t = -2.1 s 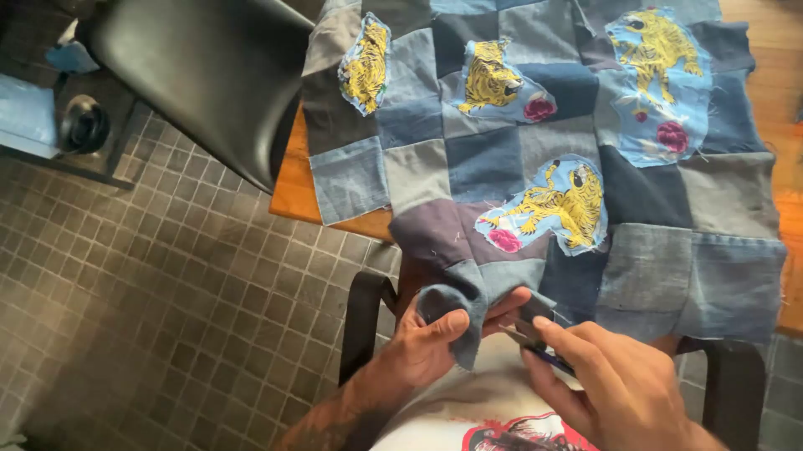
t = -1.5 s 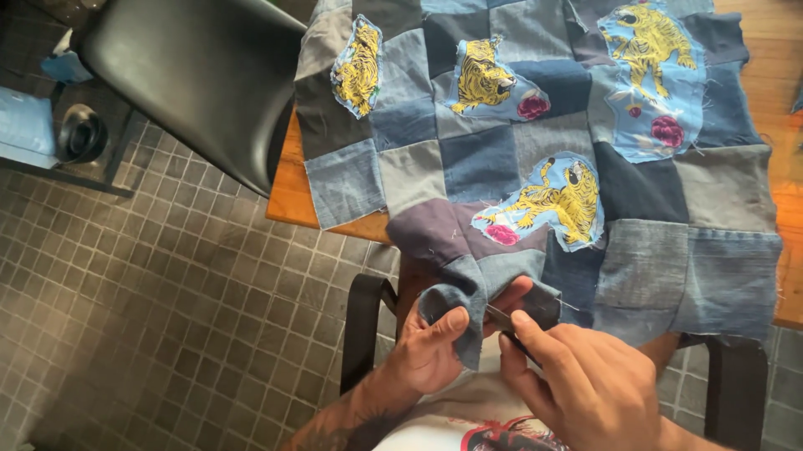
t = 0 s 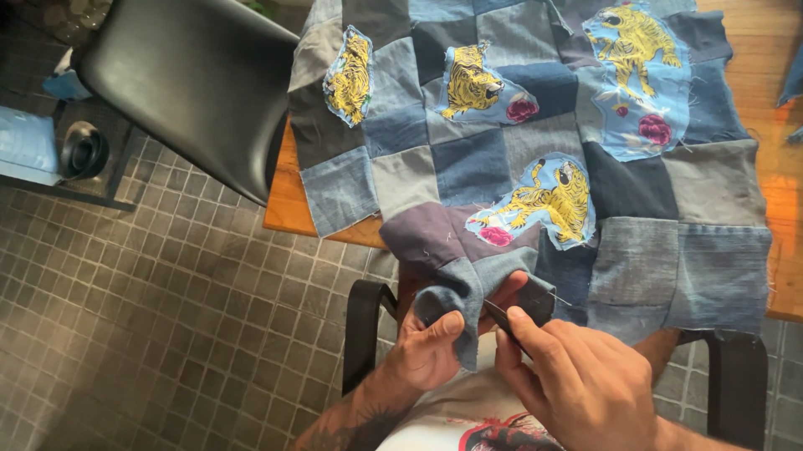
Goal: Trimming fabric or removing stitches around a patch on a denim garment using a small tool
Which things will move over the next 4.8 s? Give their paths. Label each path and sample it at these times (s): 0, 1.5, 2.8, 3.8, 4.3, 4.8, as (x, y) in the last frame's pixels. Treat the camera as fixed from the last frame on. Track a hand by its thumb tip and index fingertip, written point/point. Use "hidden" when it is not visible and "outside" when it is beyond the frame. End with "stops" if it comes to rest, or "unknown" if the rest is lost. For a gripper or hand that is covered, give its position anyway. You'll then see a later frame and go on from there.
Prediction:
small thread snips: (504, 321) (505, 316) (505, 314) (504, 304) stops
left hand: (459, 320)/(470, 263) (458, 319)/(489, 276) (456, 321)/(491, 277) (458, 329)/(497, 268) (454, 331)/(501, 273) (454, 327)/(492, 248)
right hand: (503, 329)/(513, 315) (506, 326)/(516, 313) (505, 326)/(515, 311) (505, 317)/(513, 301) (507, 319)/(515, 303) (504, 314)/(511, 294)

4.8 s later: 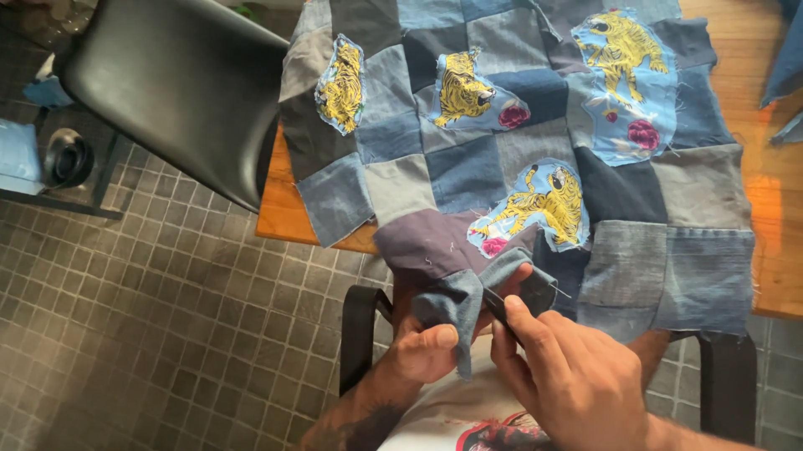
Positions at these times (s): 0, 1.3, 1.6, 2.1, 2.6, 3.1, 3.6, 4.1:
left hand: (453, 336)/(488, 255) (448, 343)/(499, 260) (450, 342)/(501, 267) (450, 341)/(489, 261) (452, 341)/(474, 260) (446, 340)/(490, 260) (451, 340)/(490, 255) (449, 334)/(492, 267)

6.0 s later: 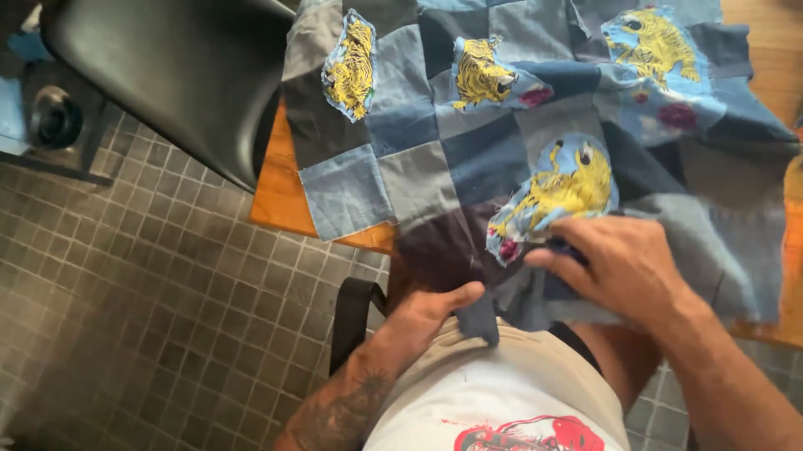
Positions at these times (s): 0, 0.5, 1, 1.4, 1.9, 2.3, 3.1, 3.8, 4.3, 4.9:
patchwork denim garment with tiger patches: (542, 142) (538, 133) (534, 127) (542, 121) (539, 127) (537, 116) (551, 116) (530, 146) (535, 140) (556, 113)
small thread snips: (562, 247) (559, 226) (579, 188) (573, 201) (565, 216) (567, 229) (553, 259) (550, 248) stops
left hand: (482, 289)/(477, 283) (484, 287)/(482, 279) (477, 253)/(490, 237) (483, 254)/(496, 244) (479, 246)/(489, 237) (471, 249)/(499, 236) (492, 361)/(510, 339) (421, 349)/(435, 334) (506, 415)/(523, 385) (513, 281)/(540, 252)
right hand: (531, 261)/(555, 237) (542, 237)/(565, 217) (577, 189)/(584, 180) (601, 199)/(593, 177) (531, 253)/(558, 193) (574, 250)/(570, 196) (549, 273)/(566, 235) (548, 265)/(560, 229) (550, 266)/(563, 231) (549, 269)/(564, 237)

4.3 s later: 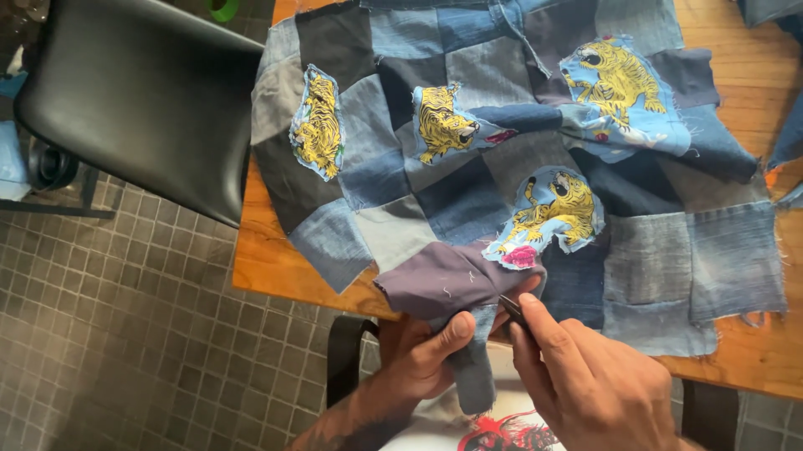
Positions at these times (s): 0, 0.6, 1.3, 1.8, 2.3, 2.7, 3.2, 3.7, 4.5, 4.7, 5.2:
left hand: outside/(514, 421) (478, 349)/(509, 306) (478, 327)/(510, 298) (474, 333)/(499, 302) (475, 343)/(477, 320) (473, 344)/(471, 315) (472, 351)/(469, 317) (471, 355)/(460, 321) (469, 360)/(458, 323) (470, 363)/(461, 317) (466, 365)/(452, 323)
right hand: (515, 328)/(525, 295) (515, 332)/(526, 300) (511, 327)/(524, 297) (511, 328)/(523, 297) (511, 327)/(524, 299) (510, 330)/(523, 301) (506, 331)/(520, 301) (506, 330)/(520, 300) (502, 333)/(515, 300) (502, 335)/(514, 303) (503, 335)/(515, 308)

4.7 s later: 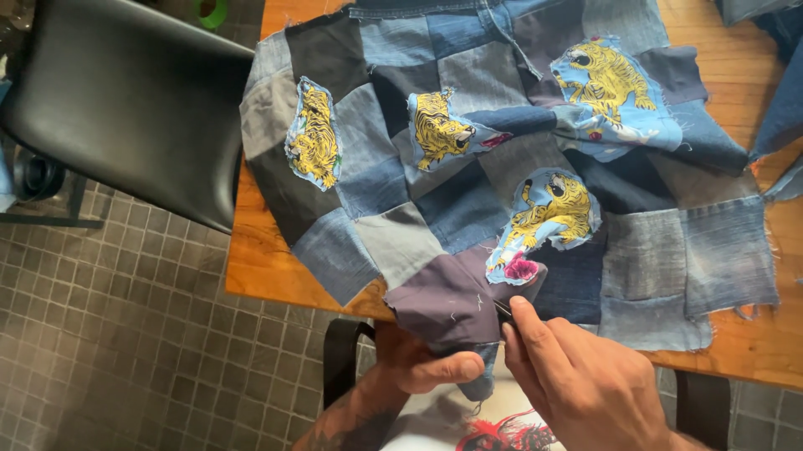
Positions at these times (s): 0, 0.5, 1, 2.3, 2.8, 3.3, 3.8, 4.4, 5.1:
small thread snips: (507, 313) (507, 315) (506, 314) (523, 293) (531, 303) (538, 306) (495, 309) (489, 308) (488, 309)
left hand: (475, 362)/(464, 316) (471, 363)/(455, 323) (472, 363)/(464, 323) (470, 360)/(486, 330) (478, 314)/(468, 297) (461, 311)/(478, 298) (466, 312)/(470, 304) (466, 313)/(465, 315) (466, 310)/(448, 334)
right hand: (506, 332)/(517, 300) (507, 333)/(518, 306) (507, 334)/(519, 302) (519, 308)/(510, 283) (525, 309)/(510, 291) (523, 325)/(529, 274) (502, 327)/(505, 302) (493, 327)/(496, 303) (492, 329)/(498, 304)

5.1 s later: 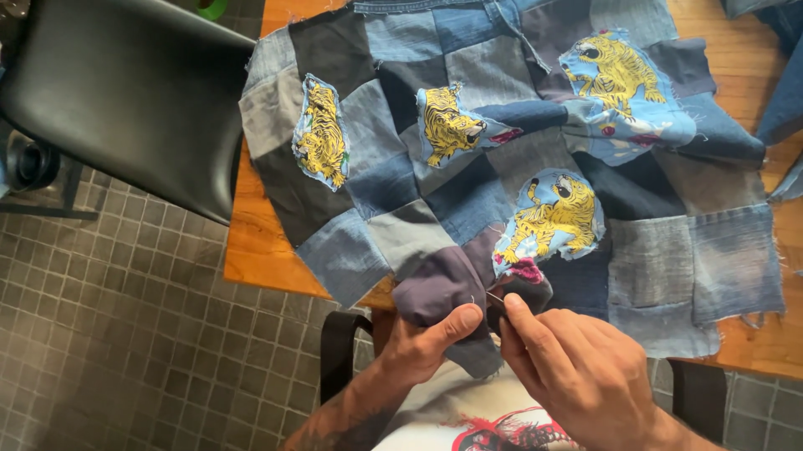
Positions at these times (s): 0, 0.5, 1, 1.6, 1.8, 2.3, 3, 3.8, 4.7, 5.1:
left hand: (478, 305)/(460, 329) (476, 308)/(469, 326) (477, 304)/(466, 325) (478, 306)/(467, 325) (477, 307)/(467, 325) (476, 309)/(465, 326) (477, 309)/(465, 327) (475, 319)/(464, 325) stops

